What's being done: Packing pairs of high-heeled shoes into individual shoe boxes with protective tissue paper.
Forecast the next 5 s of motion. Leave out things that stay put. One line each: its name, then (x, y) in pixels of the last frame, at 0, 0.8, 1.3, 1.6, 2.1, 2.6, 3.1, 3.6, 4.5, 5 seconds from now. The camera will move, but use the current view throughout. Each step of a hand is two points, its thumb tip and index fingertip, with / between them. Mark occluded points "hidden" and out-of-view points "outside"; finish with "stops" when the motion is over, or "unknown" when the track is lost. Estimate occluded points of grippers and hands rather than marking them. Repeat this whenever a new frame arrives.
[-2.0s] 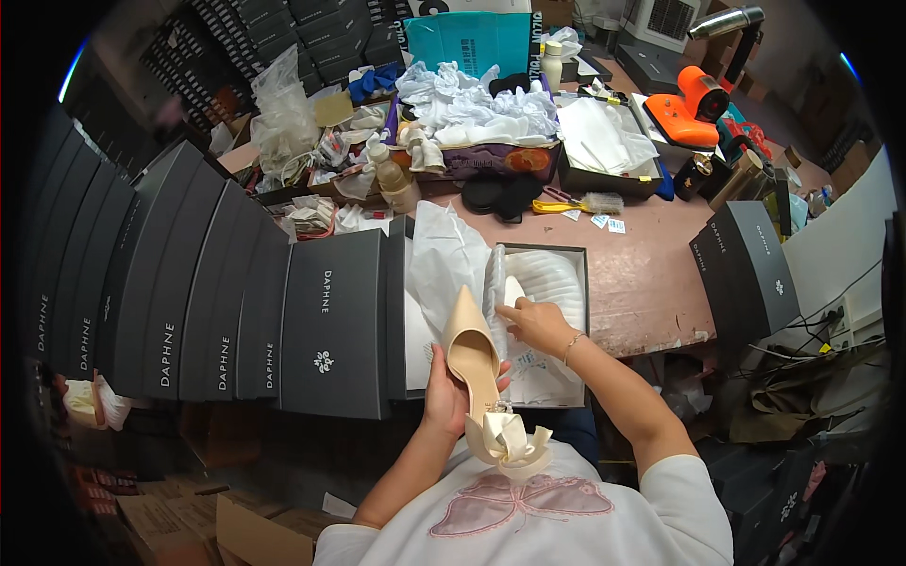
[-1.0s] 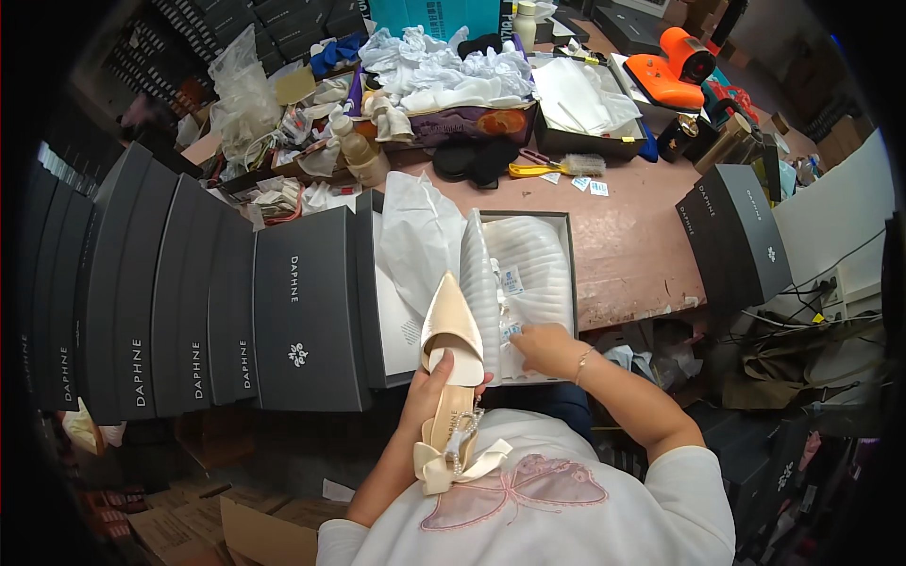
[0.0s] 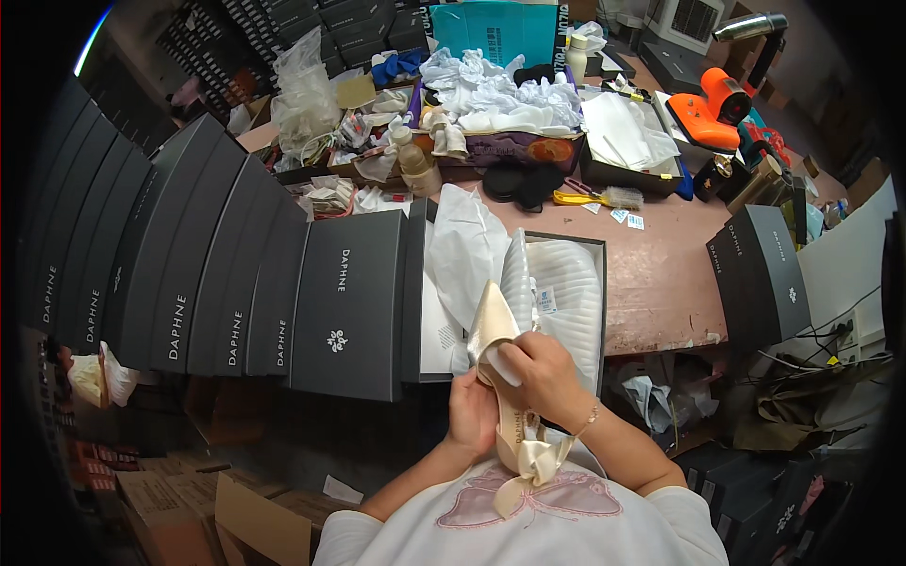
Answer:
cream high-heeled shoe with bow: (507, 379) (498, 369) (514, 375) (496, 347) (481, 287) stops
cream high-heeled shoe with bow: hidden hidden hidden hidden (544, 259) (541, 269) (564, 325) (536, 275) (621, 284) (529, 379)
white tissue shoe bag: hidden hidden hidden hidden hidden (557, 320) (565, 354) (532, 297) (548, 211) (561, 283)
white ribbed foam sheet: (561, 294) (561, 294) (561, 294) (561, 294) (590, 297) (652, 299) stops
crumpled white paper wad: hidden (516, 353) (511, 340) (491, 313) (477, 262) stops
white foam toe insert: (500, 362) (489, 330) hidden hidden hidden hidden hidden hidden hidden hidden
left hand: (472, 366)/(504, 352) (469, 340)/(505, 338) (485, 352)/(526, 360) (480, 317)/(509, 329) (567, 336)/(530, 297) (595, 405)/(602, 371) (552, 316)/(575, 317) (547, 326)/(544, 306) (392, 234)/(445, 209) (537, 338)/(576, 358)
right hand: (509, 375)/(498, 350) (513, 366)/(518, 335) (509, 345)/(526, 295) (512, 338)/(531, 275) (605, 327)/(606, 312) (567, 298)/(569, 268) (569, 300)/(559, 302) (566, 391)/(573, 356) (641, 337)/(641, 310) (601, 345)/(578, 329)

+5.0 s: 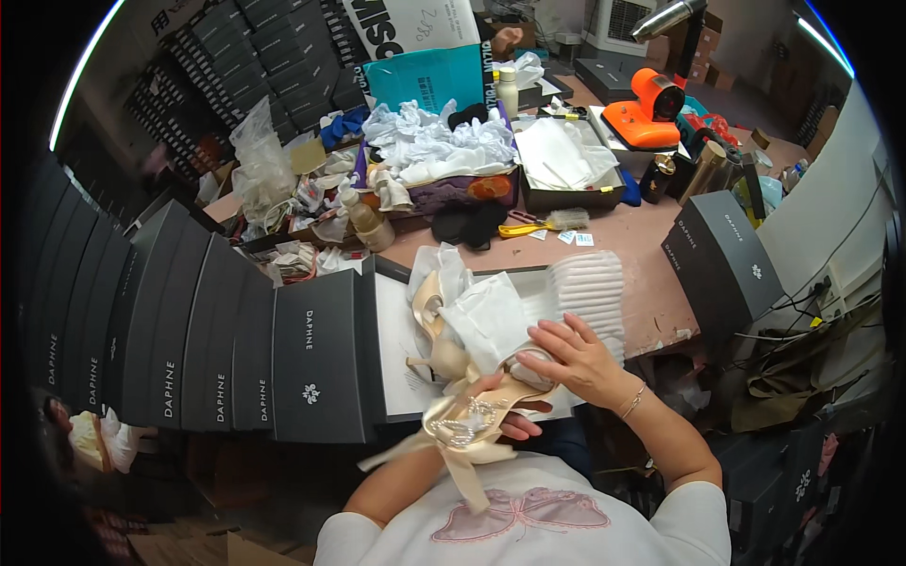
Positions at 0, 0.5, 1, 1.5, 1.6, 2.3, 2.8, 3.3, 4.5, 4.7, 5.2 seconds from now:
cream high-heeled shoe with bow: (488, 408) (488, 403) (492, 405) (469, 380) (449, 381) (460, 393) (467, 389) (466, 408) (467, 415) (451, 387) (469, 398)
crumpled white paper wad: hidden (471, 376) (484, 388) (489, 386) (519, 341) (523, 334) stops
white foam toe insert: hidden hidden hidden hidden hidden hidden (525, 306) (525, 306) (523, 304) (510, 319) (459, 378)
left hand: (491, 369)/(536, 381) (478, 401)/(490, 388) (458, 395)/(489, 385) (434, 374)/(454, 354) (407, 366)/(450, 354) (419, 377)/(451, 362) (427, 379)/(460, 360) (427, 358)/(436, 339) (454, 403)/(467, 379) (424, 368)/(450, 355) (466, 391)/(468, 373)
right hand: (555, 366)/(527, 355) (480, 392)/(478, 360) (479, 413)/(486, 375) (489, 404)/(494, 371) (511, 363)/(522, 336) (480, 391)/(476, 381) (435, 374)/(449, 367) (429, 421)/(435, 392) (528, 318)/(528, 316) (519, 305)/(523, 305) (547, 316)/(555, 297)

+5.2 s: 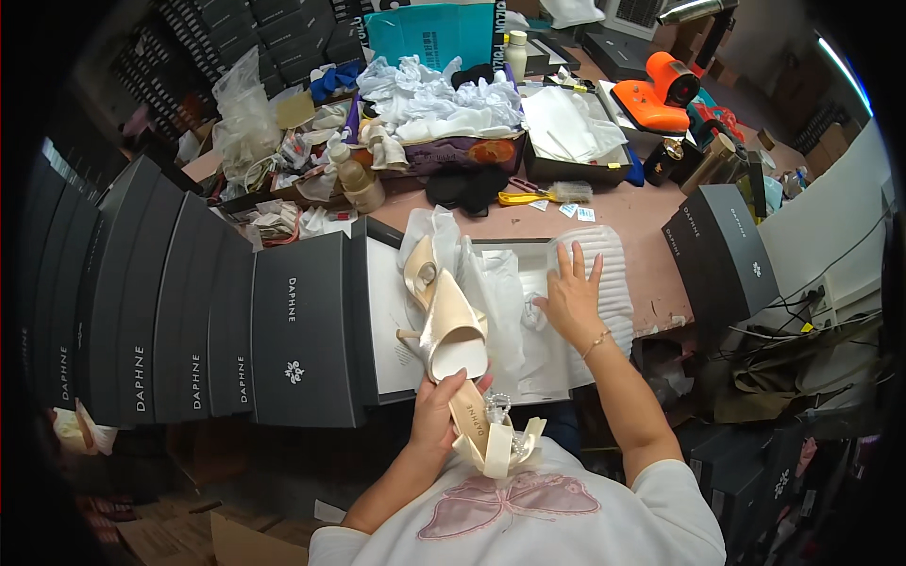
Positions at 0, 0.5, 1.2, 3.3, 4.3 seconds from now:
cream high-heeled shoe with bow: (422, 287) (422, 287) (422, 287) (481, 374) (474, 358)
cream high-heeled shoe with bow: (467, 379) (469, 376) (463, 371) (537, 360) (532, 346)
crumpled white paper wad: (534, 314) (534, 314) (486, 363) hidden hidden
white foam toe insert: (459, 358) (460, 356) (451, 336) hidden hidden
left hand: (463, 371)/(463, 351) (451, 369)/(466, 348) (438, 351)/(461, 346) (478, 360)/(495, 355) (479, 377)/(493, 362)
right hand: (546, 293)/(555, 273) (471, 343)/(464, 331) (497, 378)/(491, 346) (544, 346)/(521, 353) (538, 362)/(520, 367)

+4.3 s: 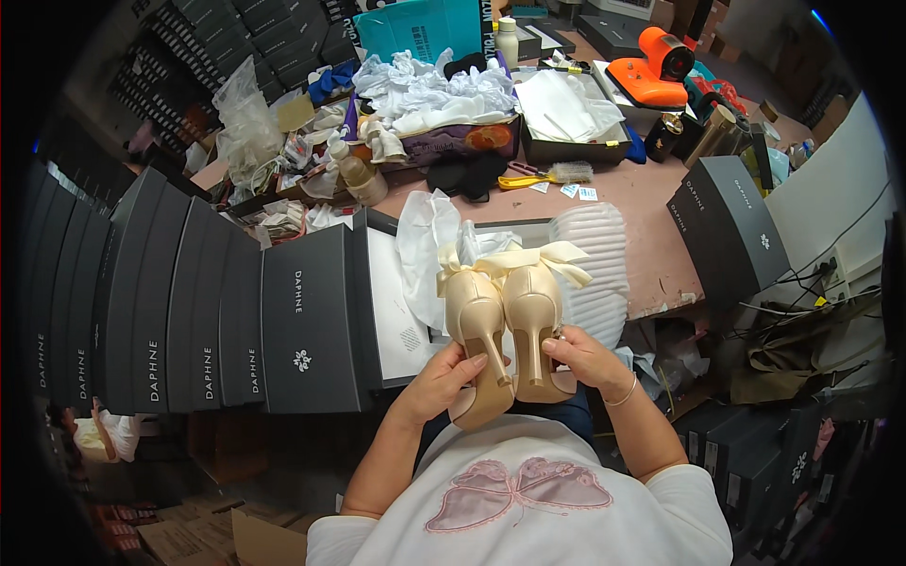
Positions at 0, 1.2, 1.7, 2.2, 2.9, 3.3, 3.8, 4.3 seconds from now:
cream high-heeled shoe with bow: (478, 340) (581, 243) (587, 261) stops
cream high-heeled shoe with bow: (535, 325) (672, 304) (511, 273) (572, 280) (584, 342) (612, 327) (599, 348) (591, 335)
white tissue shoe bag: (428, 255) (428, 255) (428, 255) (429, 261) (535, 240) (553, 273) (545, 265) (528, 272)
left hand: (482, 357)/(497, 342) (586, 254)/(585, 240) (499, 283)/(501, 270) (428, 202)/(427, 209) (474, 290)/(477, 258) (505, 337)/(518, 291) (546, 360)/(567, 315) (521, 335)/(540, 286)
right hand: (541, 341)/(525, 347) (638, 330)/(644, 311) (556, 401)/(565, 303) (616, 359)/(602, 327) (638, 369)/(624, 348) (656, 323)/(620, 304) (626, 348)/(603, 314) (645, 349)/(603, 324)

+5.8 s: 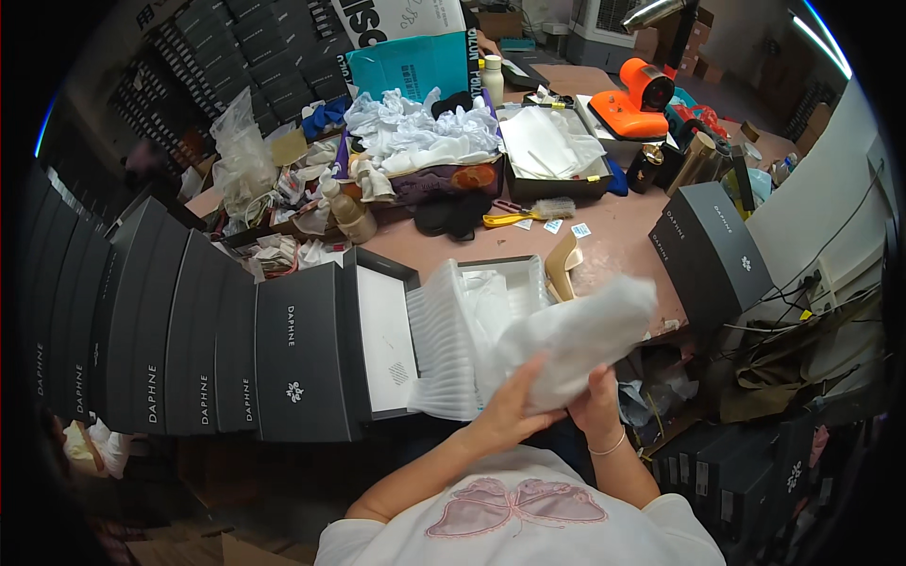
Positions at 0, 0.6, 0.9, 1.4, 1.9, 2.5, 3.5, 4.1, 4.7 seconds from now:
cream high-heeled shoe with bow: (562, 269) (562, 269) (565, 278) (601, 286) (588, 295) (549, 393) (539, 352) (576, 330) hidden
cream high-heeled shoe with bow: hidden (481, 335) (495, 349) (522, 376) stops
white tissue shoe bag: (573, 340) (479, 328) (493, 345) (518, 379) stops
white tissue shoe bag: (487, 314) (474, 246) (506, 327) (495, 298) (471, 309) (453, 283) (496, 294) (572, 297) (610, 291)
white ribbed foam sheet: (450, 342) (450, 342) (450, 342) (450, 342) (450, 342) (450, 342) (450, 342) (450, 342) (518, 325)
left hand: (551, 412)/(545, 353) (465, 228)/(472, 213) (512, 392)/(509, 385) (483, 301)/(487, 293) (451, 307)/(450, 298) (479, 316)/(476, 312) (487, 338)/(481, 332) (563, 405)/(563, 401) (446, 419)/(459, 427)
right hand: (608, 357)/(586, 327) (480, 368)/(488, 346) (564, 314)/(584, 300) (599, 314)/(600, 292) (609, 326)/(604, 296) (633, 384)/(591, 385) (617, 349)/(574, 345) (543, 379)/(554, 351) (594, 324)/(600, 310)

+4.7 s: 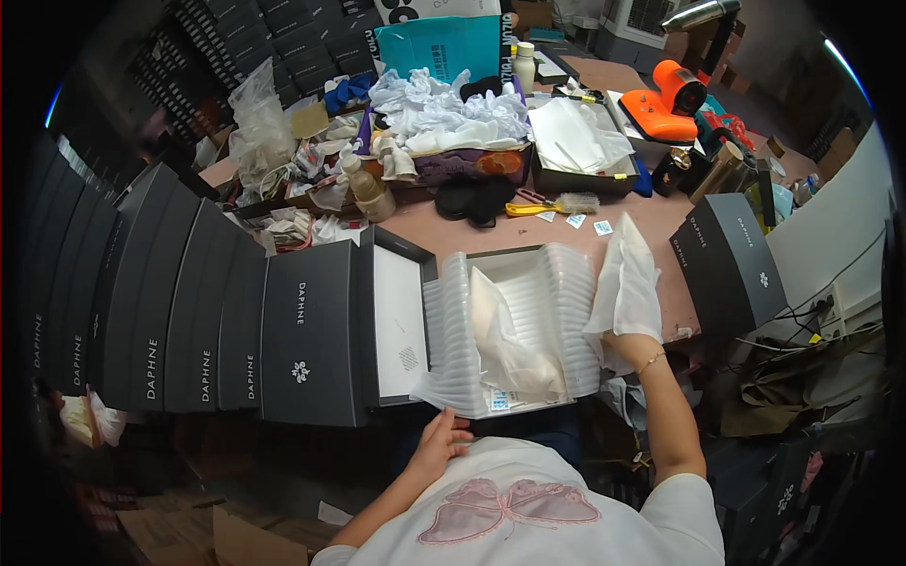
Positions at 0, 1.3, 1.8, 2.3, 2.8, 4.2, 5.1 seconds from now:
cream high-heeled shoe with bow: hidden (645, 299) (552, 321) (510, 311) (510, 317) hidden hidden
white tissue shoe bag: (626, 290) (644, 284) (542, 317) (510, 316) (502, 323) hidden hidden
dark gray shoe box base: (515, 333) (515, 333) (515, 333) (515, 333) (515, 333) (533, 334) (728, 250)
dark gray DAPHNE box lid: (399, 318) (399, 318) (399, 318) (399, 318) (399, 318) (529, 322) (768, 238)
white ribbed foam sheet: (531, 318) (557, 309) (588, 310) (588, 310) (571, 310) hidden hidden
left hand: (451, 411)/(464, 418) (532, 348)/(524, 318) (545, 385)/(541, 344) (484, 305)/(441, 280) (389, 365)/(365, 333) (489, 355)/(488, 341) (283, 357)/(262, 354)
right hand: (607, 323)/(613, 309) (664, 255)/(662, 251) (519, 455)/(502, 452) (528, 364)/(544, 327) (605, 329)/(608, 308) (570, 335)/(583, 296) (652, 245)/(663, 202)

